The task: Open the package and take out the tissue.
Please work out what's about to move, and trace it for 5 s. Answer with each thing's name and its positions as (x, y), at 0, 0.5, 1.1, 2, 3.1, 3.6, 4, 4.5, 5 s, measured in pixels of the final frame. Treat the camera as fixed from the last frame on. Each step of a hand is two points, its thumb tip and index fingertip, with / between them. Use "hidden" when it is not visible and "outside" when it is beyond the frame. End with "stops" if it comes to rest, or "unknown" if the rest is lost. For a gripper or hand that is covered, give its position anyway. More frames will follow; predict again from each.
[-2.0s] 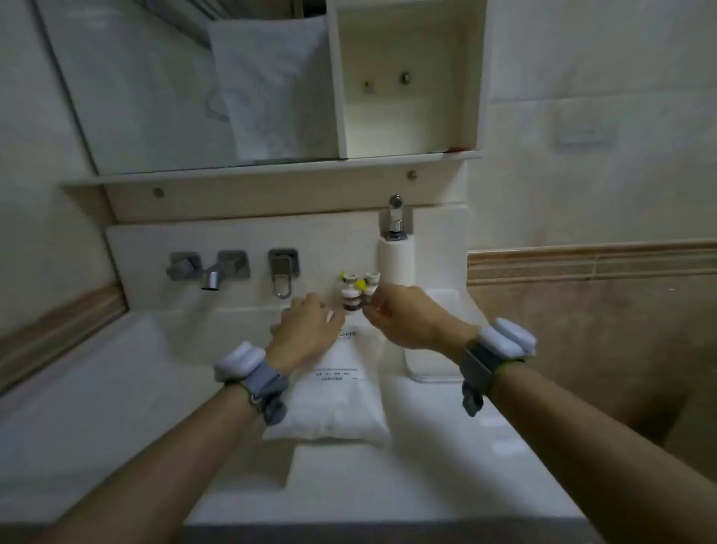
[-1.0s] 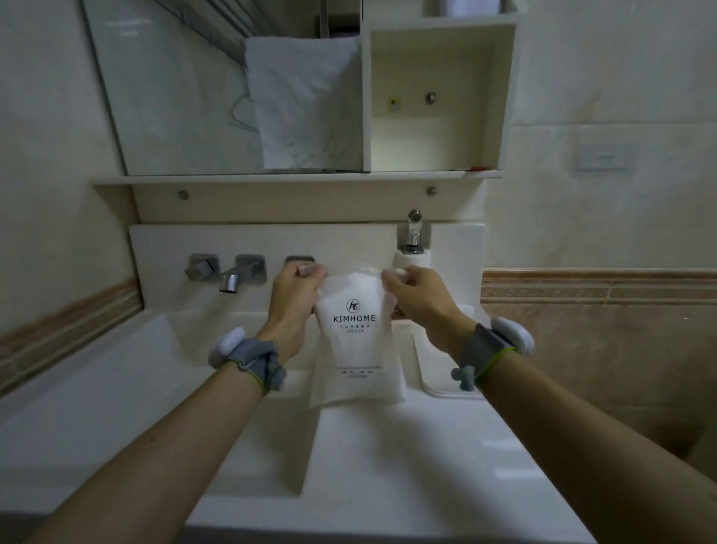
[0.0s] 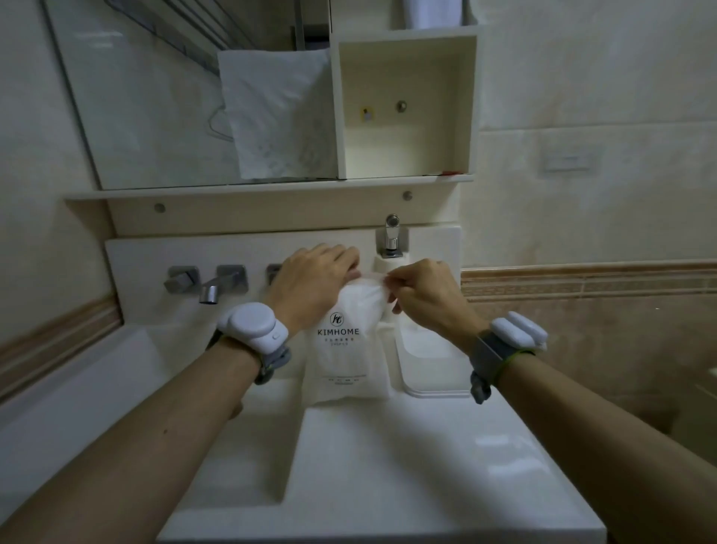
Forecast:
white KIMHOME plastic tissue package: (347, 342) (345, 340) (344, 348) (340, 326) (336, 346) (341, 356) (334, 385) (344, 389) (355, 394)
small white square tissue: hidden hidden hidden hidden (351, 276) (395, 260) (405, 316) (406, 320) (415, 304)
left hand: (359, 269)/(348, 270) (306, 263)/(304, 270) (341, 276)/(344, 249) (346, 343)/(311, 244) (341, 347)/(340, 280) (359, 330)/(329, 283) (361, 335)/(307, 290) (374, 325)/(339, 311) (413, 306)/(405, 296)
right hand: (395, 282)/(385, 293) (392, 278)/(381, 280) (354, 302)/(353, 283) (374, 286)/(347, 271) (351, 274)/(356, 277) (408, 257)/(405, 261) (394, 305)/(399, 299) (416, 315)/(407, 301) (422, 295)/(411, 292)

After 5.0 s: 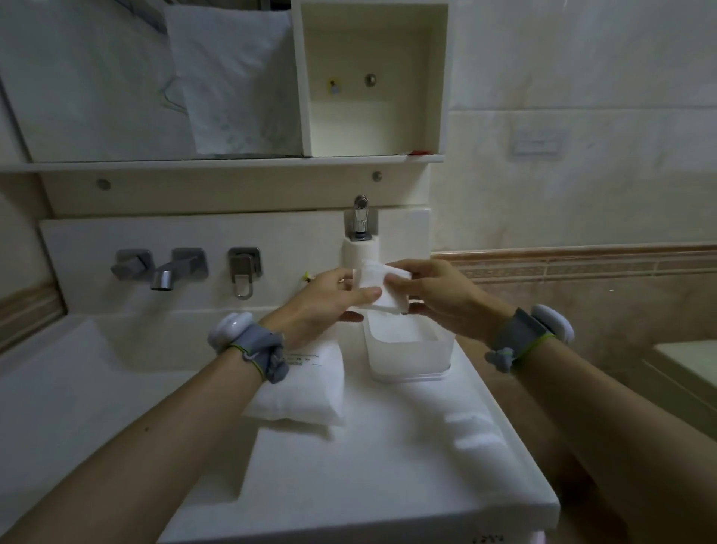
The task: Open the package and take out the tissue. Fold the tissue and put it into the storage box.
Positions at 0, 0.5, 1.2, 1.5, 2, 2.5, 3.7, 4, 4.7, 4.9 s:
white KIMHOME plastic tissue package: (308, 381) (308, 381) (308, 381) (308, 381) (308, 381) (310, 374) (298, 333) (299, 338) (314, 341) (315, 341)
small white square tissue: (381, 288) (393, 281) (395, 304) (395, 301) (402, 307) (402, 307) (402, 307) hidden hidden hidden
left hand: (379, 290)/(371, 280) (388, 283)/(384, 276) (366, 308)/(362, 298) (364, 306)/(362, 293) (368, 298)/(362, 291) (347, 322)/(312, 298) (299, 368)/(315, 282) (288, 374)/(319, 310) (302, 366)/(335, 310) (306, 365)/(340, 308)
right hand: (388, 279)/(377, 276) (386, 271)/(389, 266) (404, 295)/(401, 289) (403, 294)/(404, 281) (417, 265)/(404, 270) (345, 289)/(346, 291) (339, 287)/(317, 279) (354, 309)/(316, 291) (338, 330)/(332, 316) (345, 317)/(340, 311)

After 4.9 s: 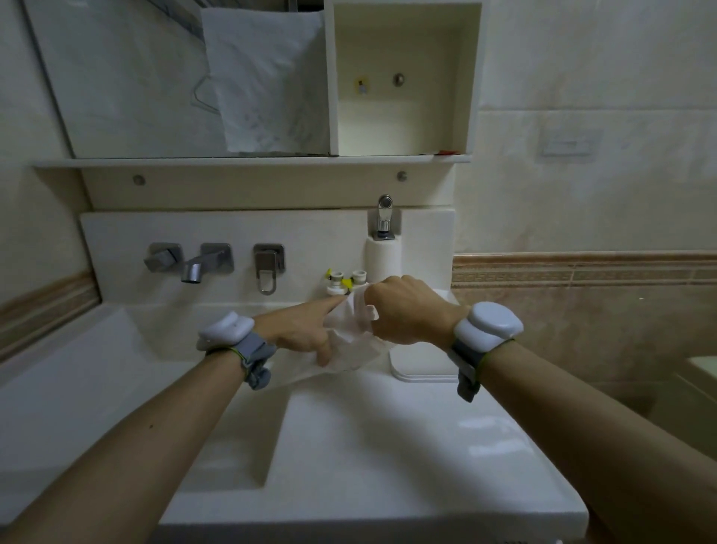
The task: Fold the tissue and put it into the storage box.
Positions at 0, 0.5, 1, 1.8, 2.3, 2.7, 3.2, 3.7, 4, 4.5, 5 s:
white KIMHOME plastic tissue package: (345, 337) (347, 336) (332, 337) (338, 359) (335, 356) (334, 357) (321, 345) (332, 361) (332, 364) (326, 364) (322, 365)
small white square tissue: hidden hidden (387, 271) (426, 309) (419, 304) (422, 313) stops
left hand: (330, 361)/(364, 306) (328, 359)/(364, 309) (343, 342)/(349, 303) (367, 316)/(325, 293) (370, 326)/(338, 297) (370, 332)/(344, 299) (346, 331)/(337, 272) (368, 354)/(366, 280) (362, 354)/(366, 282) (368, 353)/(368, 285) (358, 341)/(354, 280)
right hand: (369, 314)/(364, 309) (364, 327)/(353, 305) (384, 271)/(386, 277) (440, 303)/(431, 303) (433, 297)/(431, 292) (433, 273)/(426, 274) (375, 285)/(369, 290) (387, 309)/(388, 321) (384, 317)/(385, 323) (381, 309)/(380, 315) (381, 291)/(383, 297)

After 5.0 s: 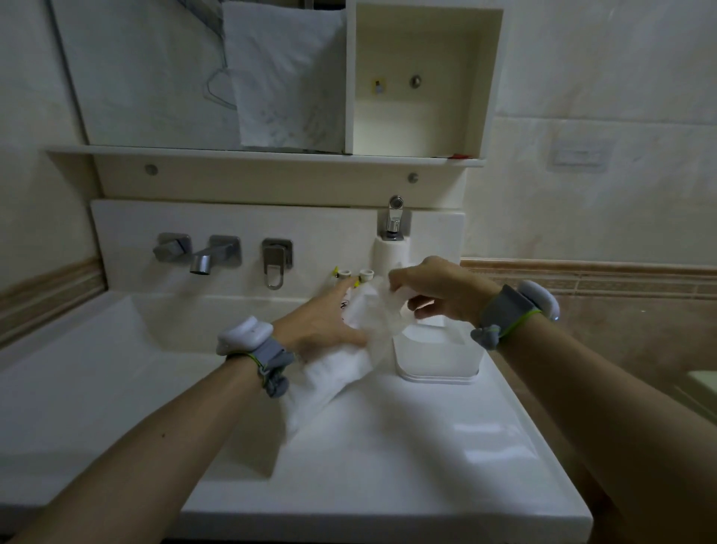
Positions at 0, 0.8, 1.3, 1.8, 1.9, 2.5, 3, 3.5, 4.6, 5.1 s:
white KIMHOME plastic tissue package: (336, 359) (348, 382) (348, 382) (348, 382) (348, 382) (348, 382) (344, 363) (339, 352) (335, 366) (338, 363)
small white square tissue: (394, 295) (410, 280) (413, 286) (432, 317) (430, 316) (432, 313) (434, 316) stops
left hand: (366, 339)/(364, 278) (406, 282)/(397, 267) (411, 295)/(405, 267) (420, 320)/(408, 317) (416, 319)/(407, 313) (412, 306)/(409, 298) (369, 347)/(331, 297) (358, 358)/(356, 287) (351, 361)/(361, 289) (350, 355)/(364, 290)
right hand: (391, 290)/(392, 296) (417, 293)/(398, 281) (413, 295)/(408, 275) (444, 311)/(440, 302) (438, 308)/(439, 298) (446, 309)/(439, 292) (365, 302)/(378, 312) (381, 294)/(368, 297) (384, 324)/(384, 330) (382, 319)/(387, 315)

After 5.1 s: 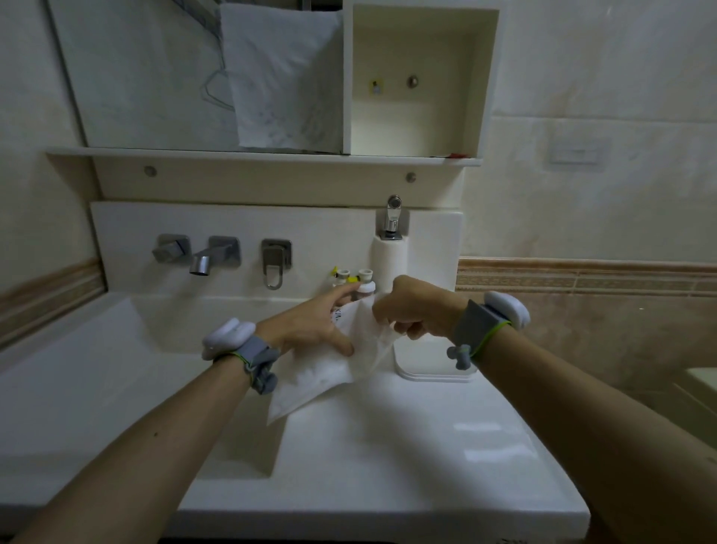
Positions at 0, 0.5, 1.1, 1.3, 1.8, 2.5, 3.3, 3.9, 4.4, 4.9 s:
white KIMHOME plastic tissue package: (336, 361) (345, 354) (377, 356) (377, 356) (377, 356) (377, 356) (337, 366) (334, 346) (357, 337) (348, 347)
small white square tissue: hidden (411, 285) (422, 261) (434, 269) (443, 318) (437, 315) (441, 330) (441, 330) hidden hidden
left hand: (349, 354)/(363, 289) (365, 335)/(359, 294) (429, 276)/(415, 269) (433, 284)/(418, 270) (416, 309)/(402, 293) (417, 311)/(402, 299) (367, 378)/(351, 290) (322, 384)/(338, 307) (312, 371)/(340, 322) (323, 380)/(343, 328)
right hand: (381, 318)/(386, 314) (410, 273)/(409, 275) (432, 277)/(426, 252) (434, 293)/(426, 259) (444, 313)/(442, 297) (449, 308)/(445, 297) (380, 297)/(390, 308) (377, 299)/(368, 304) (394, 321)/(373, 299) (379, 340)/(376, 326)

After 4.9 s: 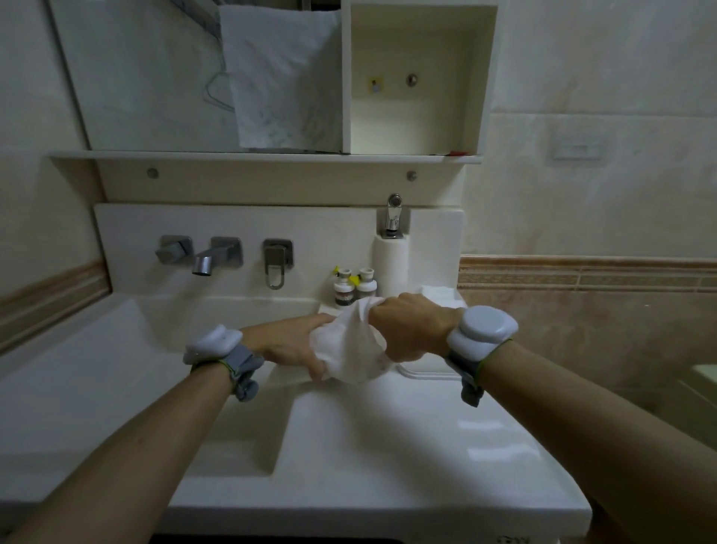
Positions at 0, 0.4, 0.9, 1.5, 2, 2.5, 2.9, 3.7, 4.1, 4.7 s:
white KIMHOME plastic tissue package: (347, 344) (333, 339) (335, 335) (338, 341) (335, 334) (334, 337) (339, 328) (338, 317) (352, 329) (340, 360)
small white square tissue: hidden hidden hidden hidden hidden hidden (373, 310) (415, 283) (411, 271) (388, 279)
left hand: (324, 379)/(344, 327) (314, 375)/(340, 336) (327, 366)/(344, 324) (334, 377)/(346, 310) (328, 369)/(342, 322) (331, 367)/(343, 324) (324, 351)/(331, 323) (327, 334)/(301, 311) (365, 349)/(316, 305) (400, 268)/(394, 270)
right hand: (380, 339)/(377, 325) (369, 324)/(357, 313) (369, 320)/(356, 315) (359, 316)/(344, 307) (363, 314)/(357, 304) (367, 318)/(358, 312) (383, 305)/(391, 312) (419, 277)/(422, 286) (424, 271)/(418, 276) (401, 285)/(385, 286)

